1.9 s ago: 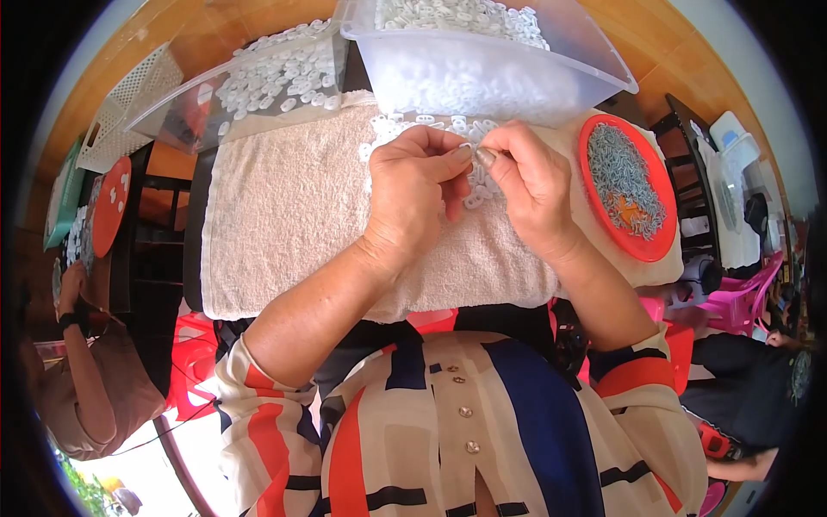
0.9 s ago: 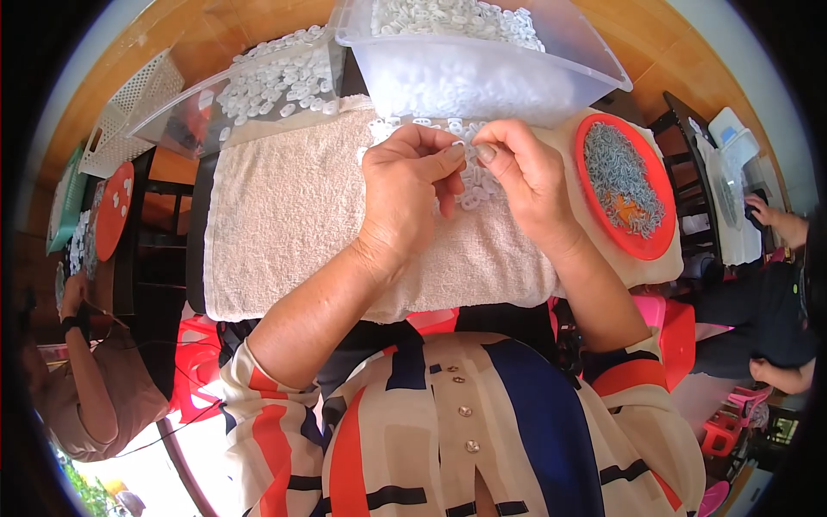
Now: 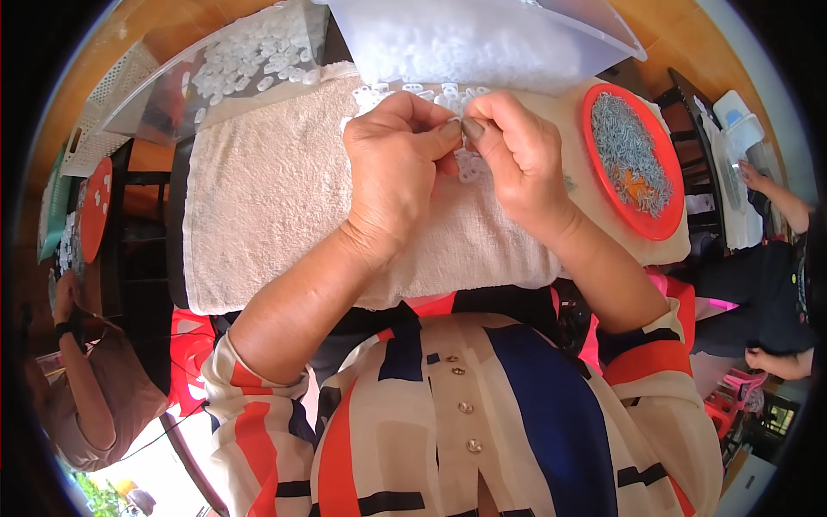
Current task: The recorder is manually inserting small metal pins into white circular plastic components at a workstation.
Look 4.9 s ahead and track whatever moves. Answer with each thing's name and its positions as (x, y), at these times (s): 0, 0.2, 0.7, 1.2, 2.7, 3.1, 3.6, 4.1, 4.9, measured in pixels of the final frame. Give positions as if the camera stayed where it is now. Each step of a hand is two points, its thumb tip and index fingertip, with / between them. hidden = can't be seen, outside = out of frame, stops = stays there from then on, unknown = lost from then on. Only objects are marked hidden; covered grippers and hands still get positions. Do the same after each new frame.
white oval plastic piece: (456, 121) (457, 121) (459, 121) (392, 83) (394, 80) (452, 102) (457, 107) (458, 105) (474, 118)
white oval plastic piece: hidden hidden hidden hidden (478, 147) (484, 113) (482, 104) (475, 105) (485, 113)
left hand: (459, 127)/(453, 132) (456, 126)/(450, 130) (459, 123)/(453, 125) (405, 90)/(402, 97) (395, 82)/(392, 87) (450, 106)/(449, 109) (457, 110)/(454, 115) (456, 110)/(451, 115) (480, 122)/(494, 102)
right hand: (482, 125)/(477, 124) (479, 127)/(476, 128) (478, 125)/(476, 124) (548, 92)/(542, 88) (486, 147)/(482, 137) (495, 116)/(486, 111) (488, 100)/(474, 92) (487, 101)/(472, 88) (499, 102)/(492, 127)

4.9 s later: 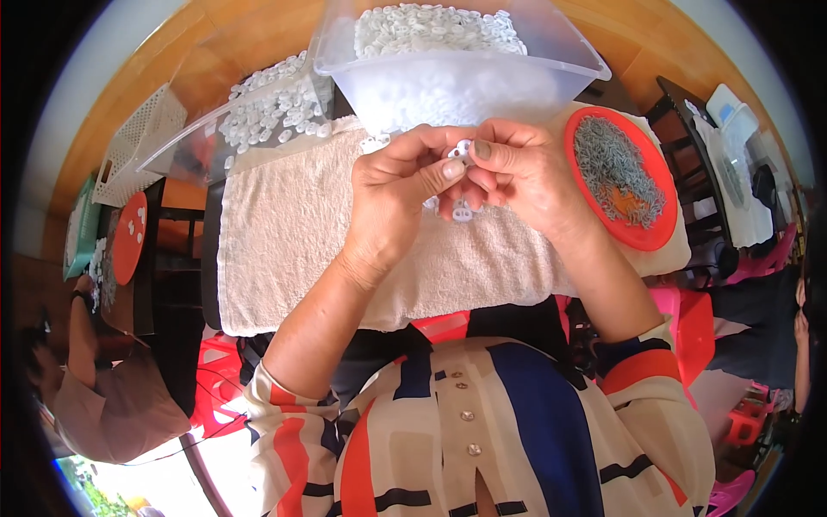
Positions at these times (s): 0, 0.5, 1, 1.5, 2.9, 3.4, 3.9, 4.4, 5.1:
white oval plastic piece: (456, 155) (456, 167) (249, 80) hidden hidden hidden hidden hidden hidden
white oval plastic piece: (465, 150) (459, 164) (252, 81) hidden hidden hidden hidden hidden hidden
small metal pin: hidden hidden hidden hidden (523, 176) (522, 178) (524, 180) (527, 163) (531, 137)
left hand: (460, 159)/(471, 139) (464, 173)/(469, 161) (261, 85)/(261, 76) (426, 158)/(430, 146) (518, 175)/(517, 185) (510, 171)/(514, 184) (507, 177)/(511, 197) (497, 181)/(500, 196) (522, 134)/(527, 153)
right hand: (475, 139)/(474, 161) (470, 153)/(467, 176) (532, 102)/(516, 125) (545, 179)/(540, 177) (532, 178)/(534, 174) (534, 180)/(534, 173) (541, 184)/(543, 176) (540, 184)/(537, 182) (543, 138)/(537, 133)

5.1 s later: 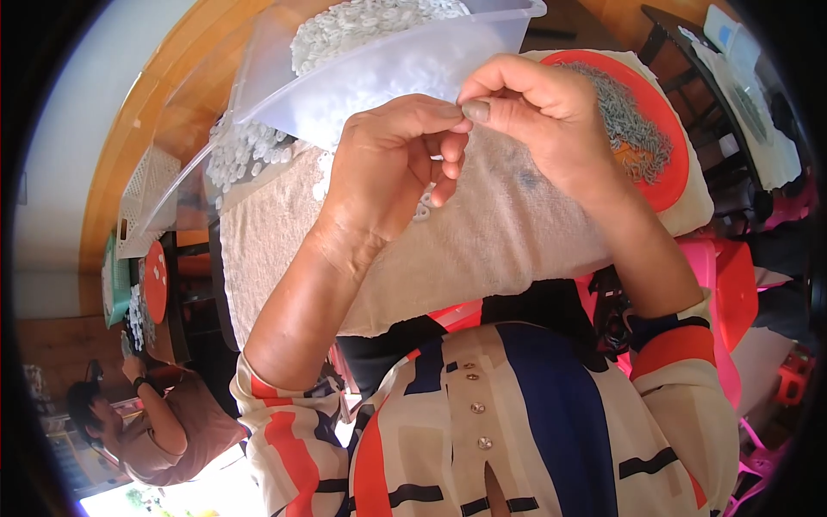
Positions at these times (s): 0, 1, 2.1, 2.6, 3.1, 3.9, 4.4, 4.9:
small metal pin: (461, 109) (476, 93) (392, 130) (393, 136) (395, 141) (391, 148) (393, 141) (391, 150)
left hand: (447, 109)/(461, 128) (447, 140)/(454, 139) (372, 144)/(383, 132) (378, 144)/(387, 135) (385, 145)/(393, 141) (382, 157)/(383, 159) (382, 147)/(383, 149) (382, 154)/(381, 156)
right hand: (475, 105)/(469, 102) (493, 93)/(493, 91) (402, 129)/(401, 129) (402, 134)/(403, 132) (404, 140)/(404, 138) (399, 151)/(399, 151) (406, 135)/(406, 130) (402, 147)/(404, 148)

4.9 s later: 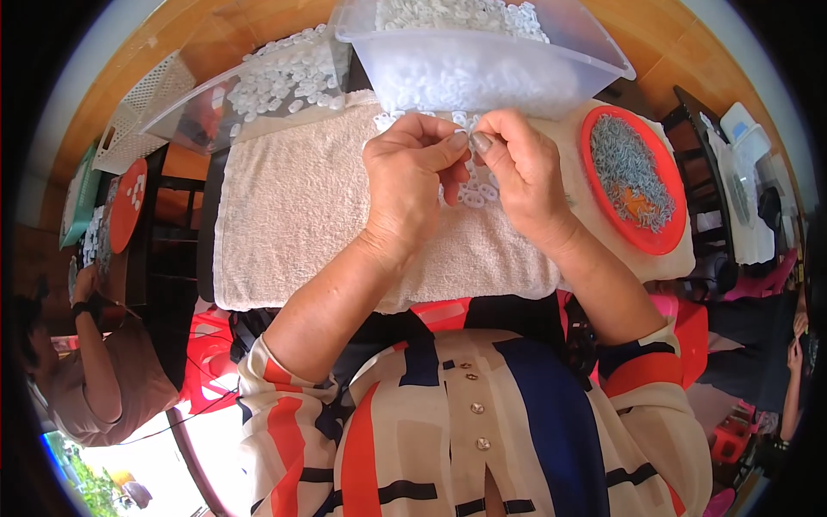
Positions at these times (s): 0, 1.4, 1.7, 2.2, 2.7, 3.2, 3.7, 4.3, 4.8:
white oval plastic piece: (463, 134) (437, 134) (448, 123) (456, 119) (461, 124) (468, 126) (479, 142) (423, 100) (296, 46)
white oval plastic piece: hidden (489, 160) (475, 120) (479, 115) (475, 120) (480, 122) (486, 138) (426, 99) (301, 47)
left hand: (460, 134)/(457, 136) (432, 137)/(435, 140) (444, 126)/(446, 129) (451, 120)/(450, 126) (457, 125)/(456, 131) (466, 128)/(464, 129) (488, 143)/(497, 130) (415, 97)/(418, 97) (347, 39)/(347, 23)
right hand: (482, 136)/(481, 137) (493, 167)/(492, 159) (482, 121)/(479, 117) (488, 115)/(482, 109) (484, 121)/(480, 115) (491, 126)/(484, 134) (501, 132)/(495, 152) (499, 110)/(487, 135) (577, 83)/(556, 88)

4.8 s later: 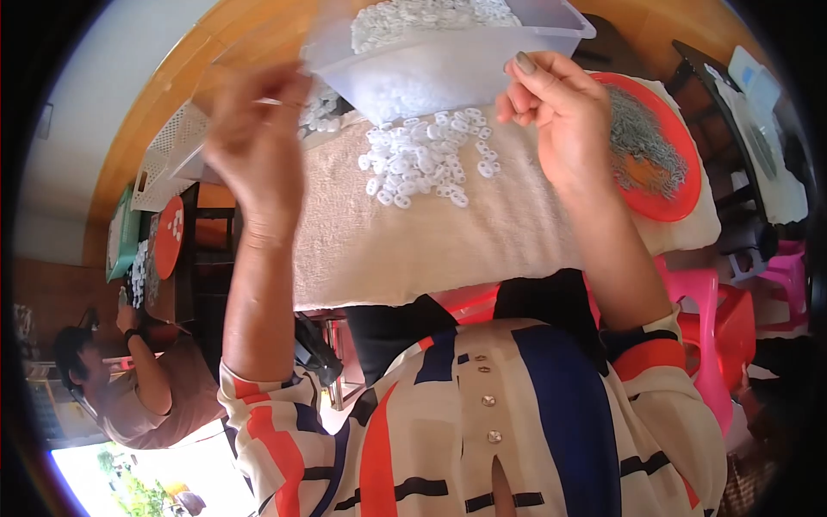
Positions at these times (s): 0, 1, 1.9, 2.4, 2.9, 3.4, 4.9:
small metal pin: hidden hidden (533, 120) (479, 107) (493, 95) (500, 93) (454, 107)
left hand: (305, 84)/(302, 71) (520, 162)/(516, 162) (527, 112)/(524, 124) (471, 95)/(478, 112) (475, 120)/(474, 128) (473, 152)/(471, 150) (454, 123)/(450, 116)
right hand: (523, 62)/(508, 72) (566, 137)/(565, 139) (546, 127)/(540, 115) (496, 109)/(488, 101) (502, 98)/(504, 95) (511, 95)/(510, 93) (461, 102)/(461, 102)

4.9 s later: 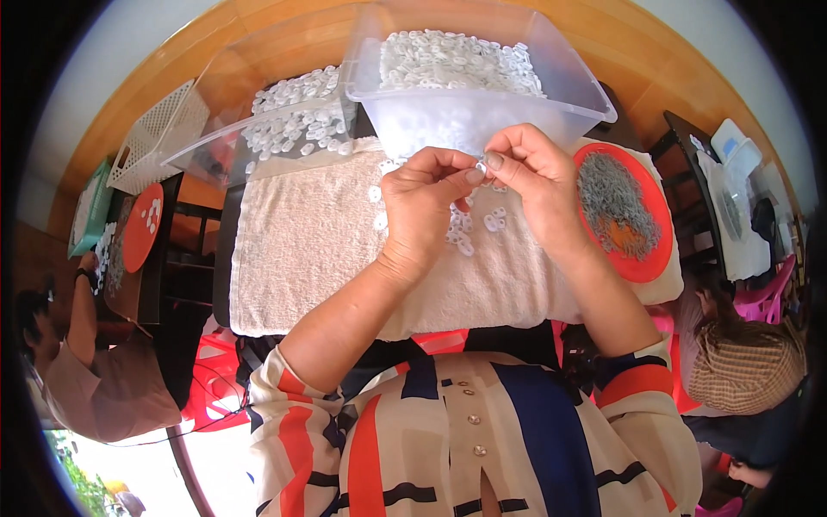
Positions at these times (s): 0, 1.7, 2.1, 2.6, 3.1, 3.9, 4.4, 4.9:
small metal pin: (483, 159) (481, 163) (475, 168) (480, 165) (476, 173) (476, 166) (476, 171) (471, 172)
right hand: (491, 156)/(490, 156) (492, 166)/(491, 166) (486, 171)/(487, 170) (491, 167)/(489, 167) (487, 174)/(491, 172) (489, 168)/(487, 163) (486, 169)/(487, 170) (480, 172)/(480, 174)

